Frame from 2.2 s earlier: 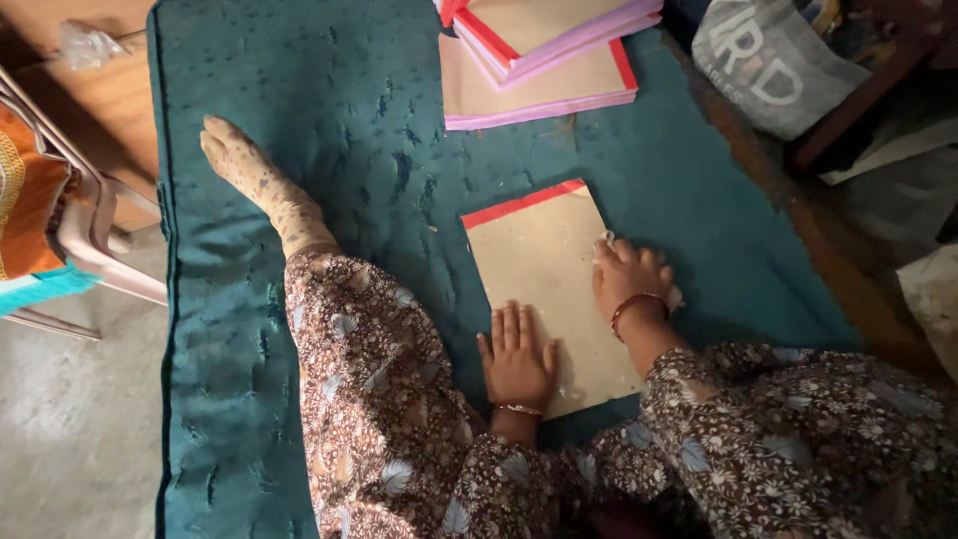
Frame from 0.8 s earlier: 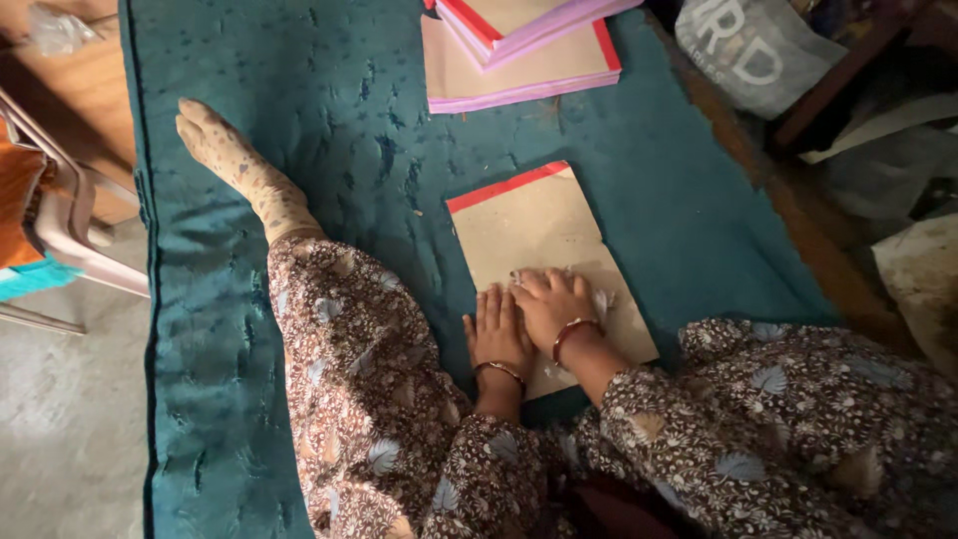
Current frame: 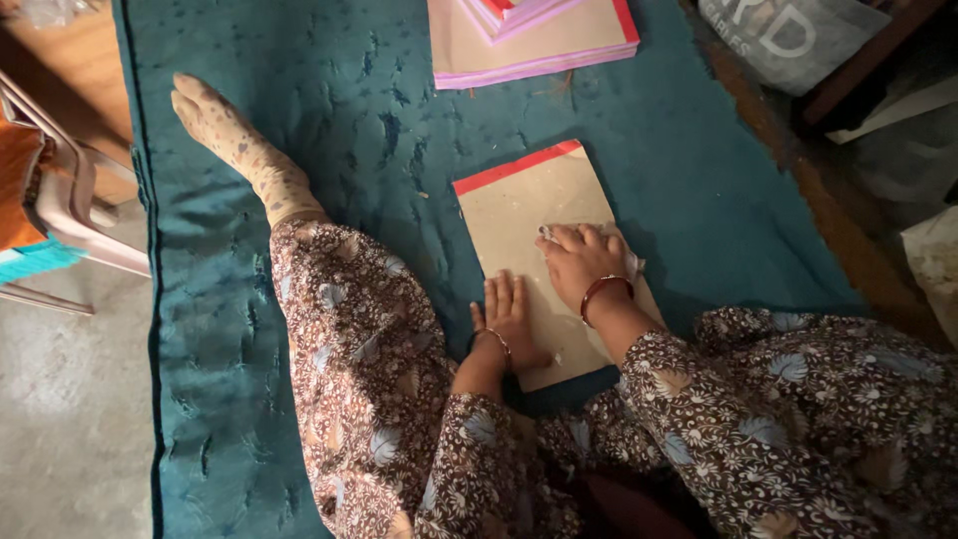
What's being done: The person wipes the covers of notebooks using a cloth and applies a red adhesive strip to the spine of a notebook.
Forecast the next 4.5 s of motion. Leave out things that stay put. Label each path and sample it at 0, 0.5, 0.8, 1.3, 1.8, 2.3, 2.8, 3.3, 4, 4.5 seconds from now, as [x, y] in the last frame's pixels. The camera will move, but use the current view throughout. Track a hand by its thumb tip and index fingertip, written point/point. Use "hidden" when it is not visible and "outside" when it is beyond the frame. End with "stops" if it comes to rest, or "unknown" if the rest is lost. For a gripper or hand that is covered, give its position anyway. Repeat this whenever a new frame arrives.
small pale wiping cloth: [596, 249] [595, 248] [595, 249] [592, 247] [568, 231] [609, 187] [515, 186] [548, 175] [586, 172] [593, 234]
left hand: [553, 362]/[514, 273] [572, 365]/[517, 280] [564, 360]/[517, 281] [528, 303]/[513, 265] [537, 303]/[511, 267] [536, 304]/[510, 267] [534, 304]/[507, 267] [534, 302]/[505, 265] [539, 302]/[510, 265] [538, 298]/[493, 267]
right hand: [551, 264]/[540, 243] [549, 265]/[539, 243] [550, 265]/[541, 243] [547, 263]/[538, 242] [526, 244]/[517, 223] [565, 195]/[560, 173] [487, 203]/[476, 186] [511, 176]/[507, 167] [542, 172]/[541, 155] [546, 244]/[545, 222]

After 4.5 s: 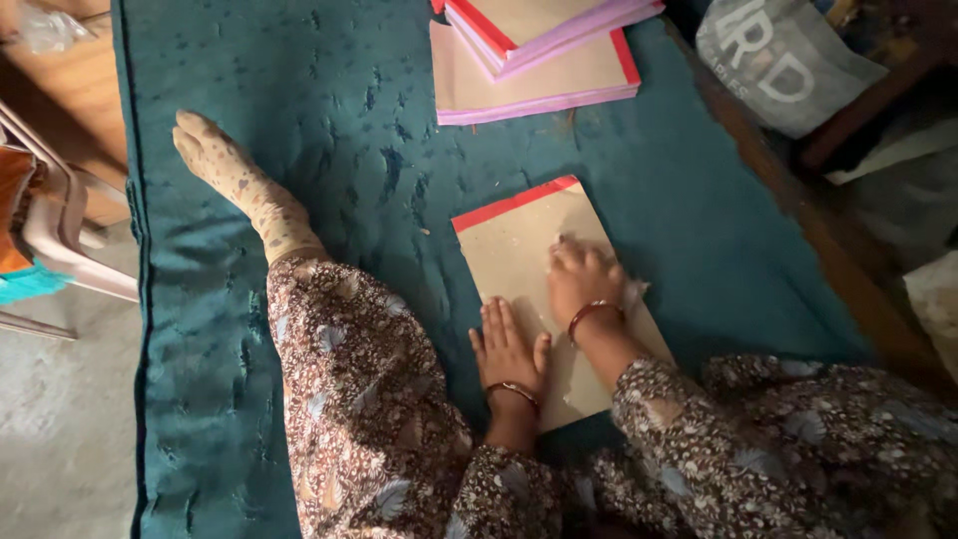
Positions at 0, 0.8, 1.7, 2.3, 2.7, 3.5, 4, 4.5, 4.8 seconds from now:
tan notebook with red spine strip: [561, 299] [559, 296] [546, 271] [547, 281] [549, 278] [550, 276] [550, 273] [555, 275] [559, 295]
small pale wiping cloth: [602, 269] [617, 252] [536, 261] [573, 309] [618, 313] [636, 306] [584, 304] [628, 282] [627, 305]
left hand: [544, 333]/[499, 300] [545, 337]/[496, 303] [533, 335]/[484, 298] [530, 340]/[486, 304] [534, 350]/[508, 315] [536, 349]/[510, 314] [541, 333]/[514, 306] [552, 345]/[521, 309] [549, 346]/[517, 330]
right hand: [553, 278]/[552, 255] [570, 254]/[569, 229] [490, 280]/[479, 261] [526, 328]/[519, 303] [569, 322]/[562, 299] [583, 311]/[578, 285] [541, 328]/[532, 298] [580, 288]/[581, 261] [582, 316]/[588, 286]

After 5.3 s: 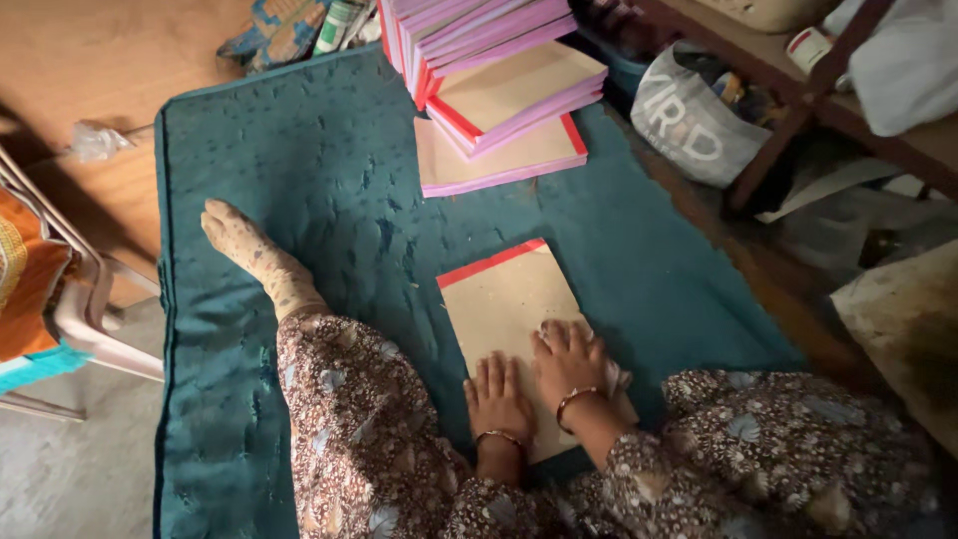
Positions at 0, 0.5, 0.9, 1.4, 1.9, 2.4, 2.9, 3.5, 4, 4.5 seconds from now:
small pale wiping cloth: [593, 353] [578, 285] [588, 306] [571, 366] [573, 291] [554, 267] [572, 337] [603, 328] [567, 321] [634, 333]
left hand: [521, 394]/[508, 356] [523, 377]/[505, 354] [534, 378]/[506, 342] [531, 384]/[505, 354] [527, 383]/[504, 351] [524, 380]/[502, 349] [524, 381]/[497, 353] [538, 394]/[523, 353] [494, 354]/[448, 344] [467, 306]/[461, 293]
right hand: [538, 362]/[536, 334] [535, 291]/[536, 264] [542, 318]/[542, 289] [529, 391]/[516, 363] [520, 297]/[521, 272] [515, 280]/[510, 259] [526, 366]/[517, 337] [554, 331]/[559, 303] [543, 294]/[551, 278] [617, 283]/[617, 253]

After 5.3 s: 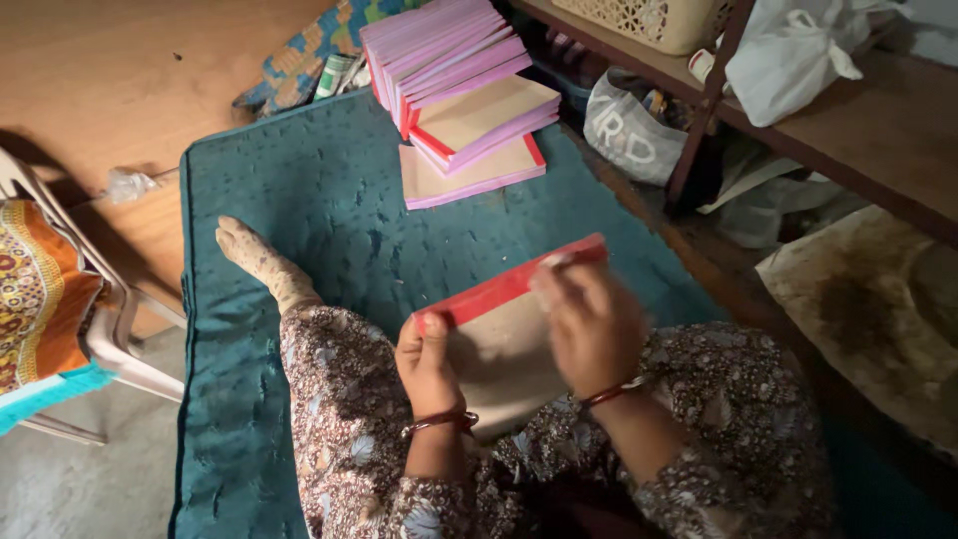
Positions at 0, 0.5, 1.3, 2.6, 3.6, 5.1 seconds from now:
tan notebook with red spine strip: [516, 341] [556, 323] [533, 331] [532, 343] [536, 350] [520, 339]
small pale wiping cloth: [576, 284] [528, 311] [515, 311] [540, 289] [600, 272] [561, 290]
left hand: [432, 318]/[448, 320] [489, 336]/[483, 310] [478, 343]/[477, 323] [501, 330]/[494, 311] [490, 340]/[486, 325] [433, 327]/[452, 316]
right hand: [553, 305]/[540, 269] [503, 338]/[488, 299] [520, 333]/[500, 305] [528, 301]/[518, 278] [589, 278]/[568, 267] [540, 298]/[524, 264]

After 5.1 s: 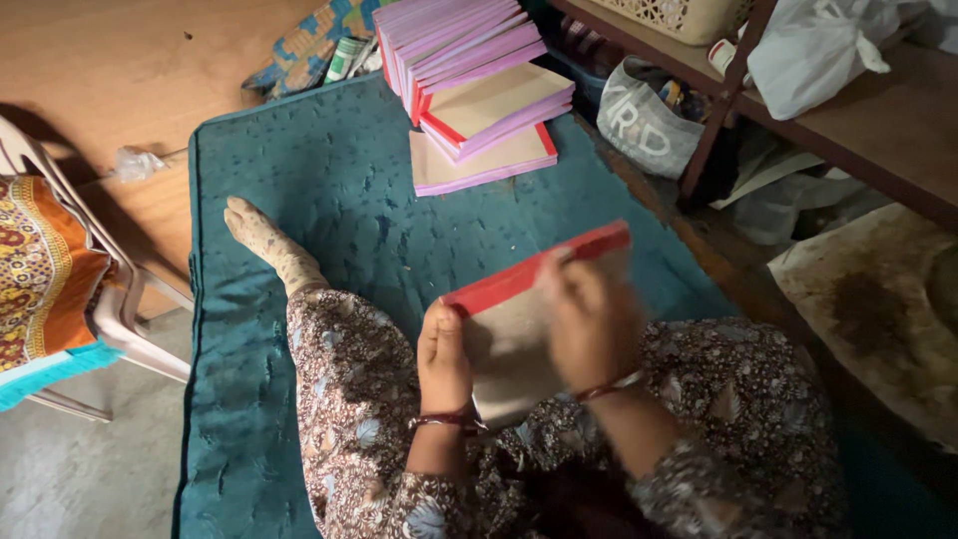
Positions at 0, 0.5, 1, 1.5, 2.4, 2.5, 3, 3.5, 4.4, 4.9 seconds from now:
tan notebook with red spine strip: [531, 326] [540, 326] [544, 331] [550, 335] [591, 305] [572, 316] [562, 343] [547, 332] [519, 333] [521, 322]
small pale wiping cloth: [576, 277] [536, 303] [641, 275] [639, 255] [524, 308] [546, 294] [623, 262] [613, 304] [574, 355] [571, 340]
left hand: [444, 312]/[463, 302] [446, 315]/[468, 310] [451, 319]/[472, 315] [462, 323]/[482, 324] [515, 332]/[516, 315] [519, 330]/[513, 314] [515, 328]/[511, 316] [492, 320]/[496, 311] [496, 378]/[469, 358] [504, 365]/[487, 338]
right hand: [554, 285]/[539, 249] [510, 321]/[498, 287] [640, 261]/[627, 232] [616, 275]/[605, 241] [510, 346]/[492, 312] [539, 317]/[517, 288] [619, 281]/[599, 252] [617, 276]/[625, 226] [561, 334]/[567, 305] [520, 346]/[511, 325]

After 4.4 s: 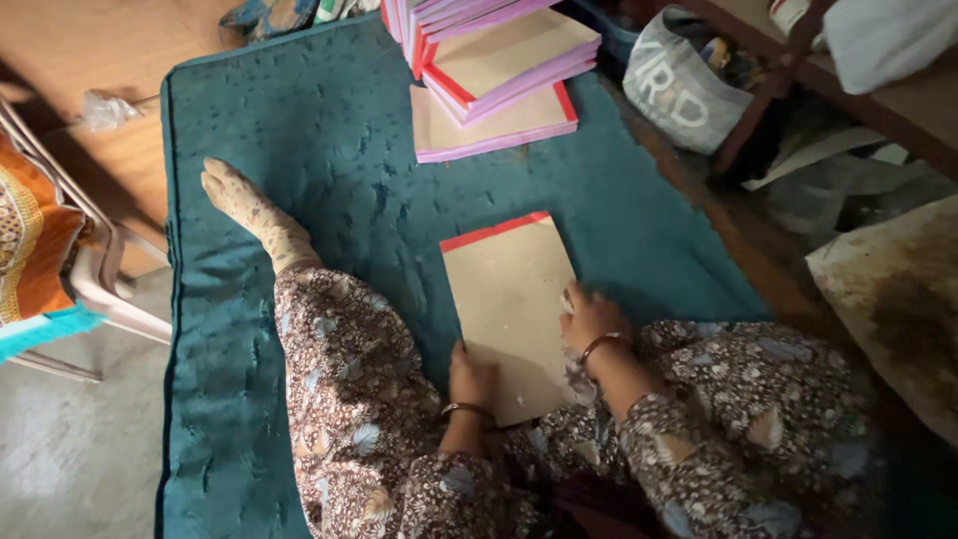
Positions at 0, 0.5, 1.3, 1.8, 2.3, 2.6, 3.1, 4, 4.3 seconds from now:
tan notebook with red spine strip: [518, 314] [521, 302] [516, 292] [519, 298] [528, 299] [513, 287] [442, 251] [487, 273] [482, 275]
small pale wiping cloth: [576, 341] [575, 327] [502, 244] [570, 248] [617, 284] [615, 291] [596, 275] [517, 338] [566, 303]
left hand: [491, 360]/[462, 338] [500, 348]/[483, 319] [506, 337]/[468, 316] [509, 339]/[468, 318] [571, 397]/[554, 339] [546, 347]/[543, 330] [426, 308]/[431, 302] [459, 346]/[459, 342] [473, 358]/[460, 344]
right hand: [563, 319]/[571, 287] [520, 330]/[510, 307] [474, 252]/[462, 246] [539, 250]/[532, 237] [584, 274]/[579, 268] [617, 239]/[615, 225] [601, 224]/[602, 208] [479, 352]/[472, 343] [522, 299]/[523, 294]

